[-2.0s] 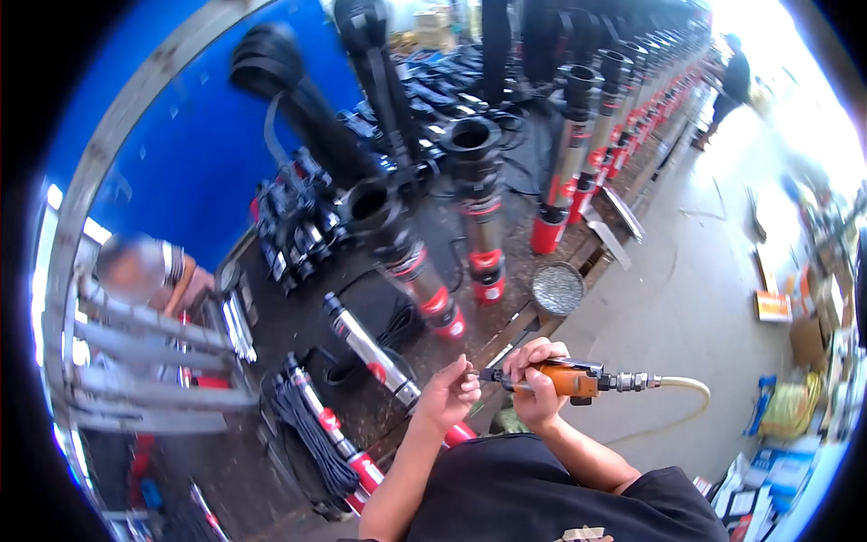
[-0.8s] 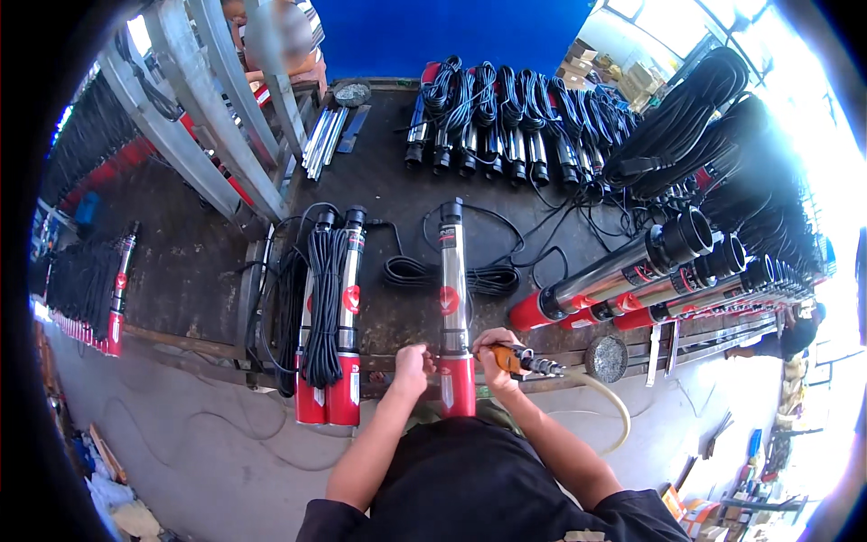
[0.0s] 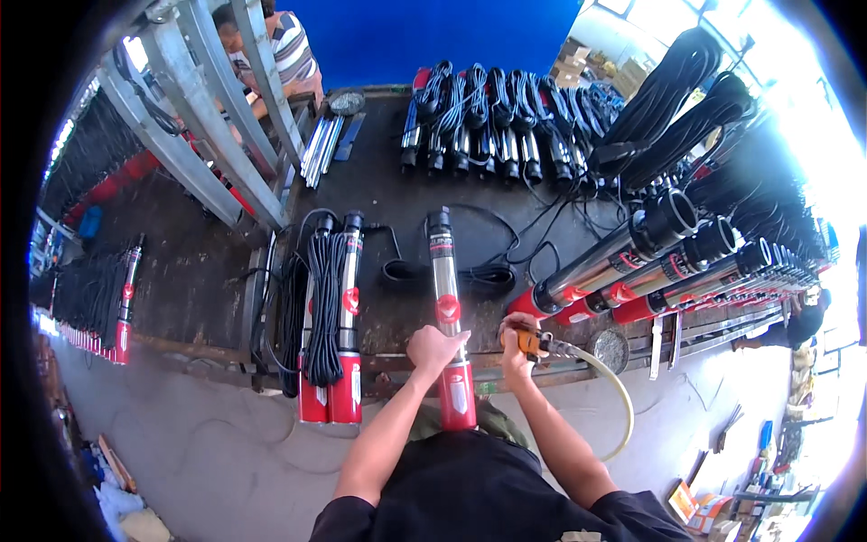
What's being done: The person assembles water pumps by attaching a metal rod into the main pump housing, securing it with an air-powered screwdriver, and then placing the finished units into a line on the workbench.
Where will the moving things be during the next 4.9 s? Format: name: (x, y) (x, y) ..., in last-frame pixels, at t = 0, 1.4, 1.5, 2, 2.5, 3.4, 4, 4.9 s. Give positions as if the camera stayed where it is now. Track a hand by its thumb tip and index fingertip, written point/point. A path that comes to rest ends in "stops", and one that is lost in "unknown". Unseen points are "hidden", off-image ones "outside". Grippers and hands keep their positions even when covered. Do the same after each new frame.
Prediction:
orange pneumatic screwdriver: (534, 344) (508, 264) (500, 257) (476, 223) (475, 209) (484, 221) (458, 214) (436, 207)
left hand: (465, 335)/(440, 343) (442, 277)/(450, 282) (445, 270)/(451, 278) (447, 247)/(451, 246) (423, 277)/(426, 270) (446, 248)/(452, 251) (447, 248)/(454, 244) (479, 352)/(444, 329)
right hand: (506, 328)/(508, 320) (489, 270)/(491, 255) (484, 264)/(487, 250) (467, 228)/(470, 220) (467, 219)/(468, 214) (481, 230)/(480, 217) (458, 221)/(458, 212) (437, 219)/(438, 209)

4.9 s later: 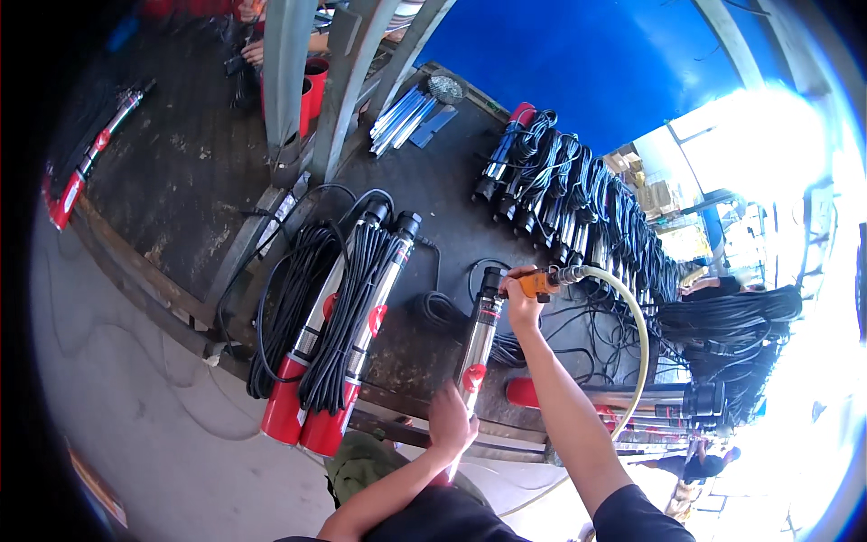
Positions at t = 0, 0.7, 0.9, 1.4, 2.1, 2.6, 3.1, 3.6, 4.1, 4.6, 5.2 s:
orange pneumatic screwdriver: (536, 283) (500, 442) (502, 428) (514, 435) stops
steel pump with red base: (474, 366) (427, 366) (431, 378) (470, 416) (492, 399) (492, 399) (492, 399) (408, 386) (451, 386) (449, 384) (445, 381)
shiny metal strip: hidden (608, 448) (608, 448) (608, 448) (622, 450) (542, 475) (525, 477) (514, 439) (508, 405) (486, 289) (463, 370)
left hand: (473, 415)/(450, 381) (413, 396)/(376, 367) (407, 393)/(383, 365) (432, 419)/(412, 394) (427, 413)/(389, 386) (563, 452)/(562, 440) (528, 443)/(524, 437) (488, 307)/(474, 277) (499, 291)/(497, 287) (493, 277)/(491, 289) (488, 274)/(487, 287)
right hand: (507, 280)/(513, 272) (505, 429)/(483, 423) (503, 409)/(483, 405) (588, 457)/(587, 458) (604, 468)/(596, 470) (506, 502)/(500, 497) (535, 440)/(533, 439) (494, 464)/(492, 474) (490, 431)/(488, 434) (472, 324)/(483, 329) (455, 389)/(469, 374)

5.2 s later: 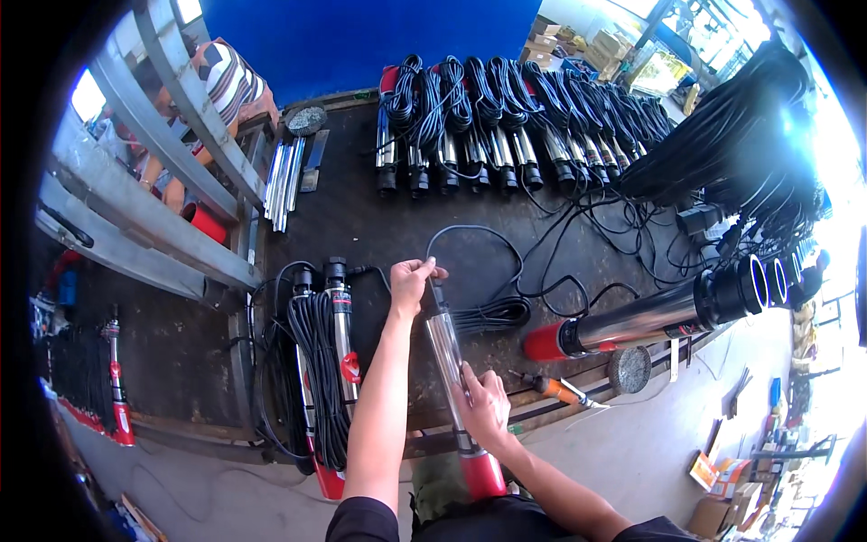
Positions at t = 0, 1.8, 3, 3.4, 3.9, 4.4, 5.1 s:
orange pneumatic screwdriver: (555, 389) (555, 389) (555, 389) (555, 389) (559, 392) (591, 418) (506, 283)
left hand: (433, 258)/(440, 270) (451, 337)/(421, 331) (451, 335)/(422, 316) (446, 336)/(417, 315) (448, 332)/(418, 310) (447, 336)/(417, 313) (455, 335)/(425, 313)
right hand: (458, 387)/(466, 365) (538, 371)/(534, 372) (445, 311)/(445, 303) (485, 340)/(476, 348) (559, 376)/(541, 388) (560, 405)/(599, 363) (474, 283)/(476, 268)

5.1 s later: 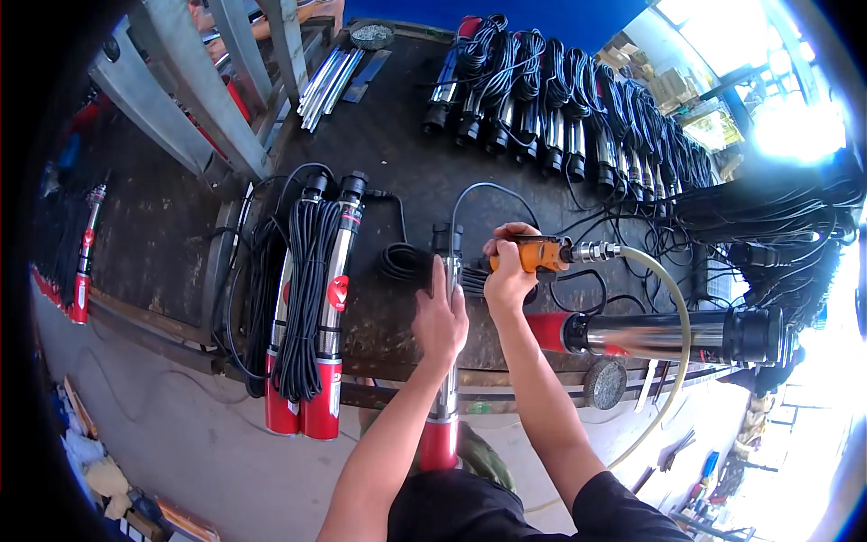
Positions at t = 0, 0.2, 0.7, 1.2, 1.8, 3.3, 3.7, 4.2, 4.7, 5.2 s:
orange pneumatic screwdriver: (538, 253) (538, 254) (536, 250) (534, 253) (521, 255) (610, 495) (609, 520) (630, 508) (688, 506) (587, 514)
left hand: (458, 291)/(435, 259) (458, 291)/(435, 259) (458, 292)/(435, 260) (457, 293)/(436, 258) (464, 293)/(446, 260) (556, 388)/(566, 379) (593, 374)/(588, 372) (610, 375)/(609, 376) (551, 407)/(557, 407) (471, 410)/(483, 418)
right hand: (502, 243)/(509, 230) (501, 243)/(510, 231) (498, 240)/(506, 229) (495, 240)/(498, 233) (489, 242)/(493, 223) (553, 454)/(566, 451) (568, 485)/(576, 484) (588, 464)/(598, 460) (621, 458)/(634, 451) (535, 456)/(549, 446)

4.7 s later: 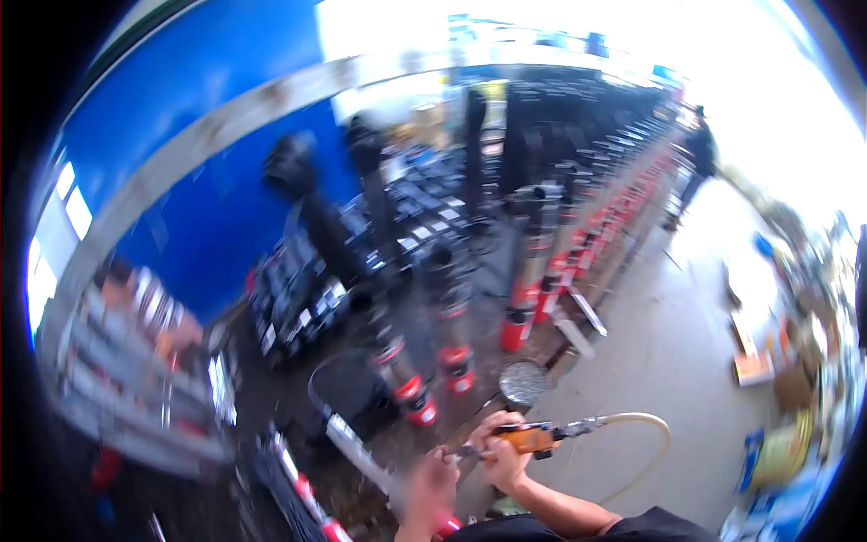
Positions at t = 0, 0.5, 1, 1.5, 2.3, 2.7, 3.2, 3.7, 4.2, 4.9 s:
orange pneumatic screwdriver: (526, 439) (460, 486) (426, 464) (424, 466) (444, 466) (456, 472) (436, 468) (429, 465) (433, 456) (474, 430)
steel pump with red base: (373, 467) (373, 467) (378, 471) (377, 470) (375, 477) (375, 477) (377, 476) (377, 474) (375, 475) (353, 481)
shiny metal strip: (363, 457) (363, 457) (361, 461) (363, 461) (362, 465) (362, 465) (363, 464) (364, 463) (362, 463) (334, 468)
left hand: (439, 451)/(448, 447) (418, 492)/(430, 490) (415, 487)/(413, 502) (418, 484)/(415, 499) (396, 500)/(405, 500) (404, 499)/(411, 499) (402, 495)/(405, 494) (408, 496)/(412, 509) (398, 499)/(399, 512) (391, 496)/(363, 507)
right hand: (491, 442)/(496, 428) (433, 490)/(432, 478) (408, 473)/(404, 464) (407, 473)/(402, 467) (420, 474)/(415, 465) (433, 476)/(431, 465) (415, 476)/(411, 466) (408, 473)/(406, 467) (408, 466)/(403, 456) (401, 440)/(398, 428)

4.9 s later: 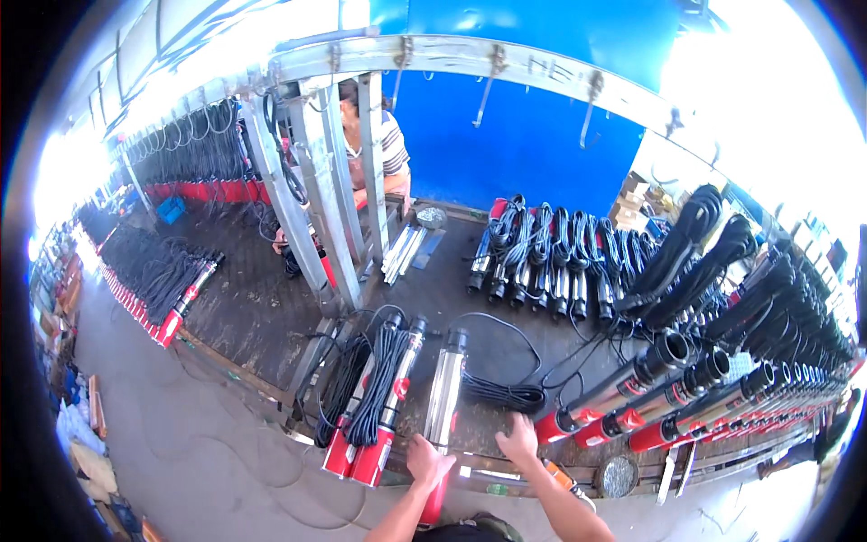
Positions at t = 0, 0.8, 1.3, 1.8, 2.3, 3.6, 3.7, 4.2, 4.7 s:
steel pump with red base: (440, 420) (438, 400) (422, 405) stops
shiny metal strip: (444, 400) (440, 377) hidden hidden hidden hidden hidden hidden hidden
coiled black power cable: (499, 393) (491, 306) (500, 340) (408, 389) stops
steel pump with red base: (610, 396) (610, 396) (610, 396) (610, 396) (610, 396) (555, 372) (554, 372) (556, 394) (548, 363)
left hand: (450, 457)/(421, 442) (443, 430)/(421, 415) (444, 392)/(462, 394) (333, 423)/(331, 420) (610, 401)/(614, 379) (512, 376)/(507, 367) (498, 422)/(495, 412) (503, 461)/(501, 440) (501, 429)/(502, 423)
right hand: (505, 430)/(511, 420) (539, 352)/(534, 329) (520, 371)/(499, 346) (488, 443)/(495, 436) (549, 475)/(553, 464) (547, 350)/(564, 337) (543, 353)/(559, 340) (542, 385)/(565, 366) (543, 336)/(557, 324)

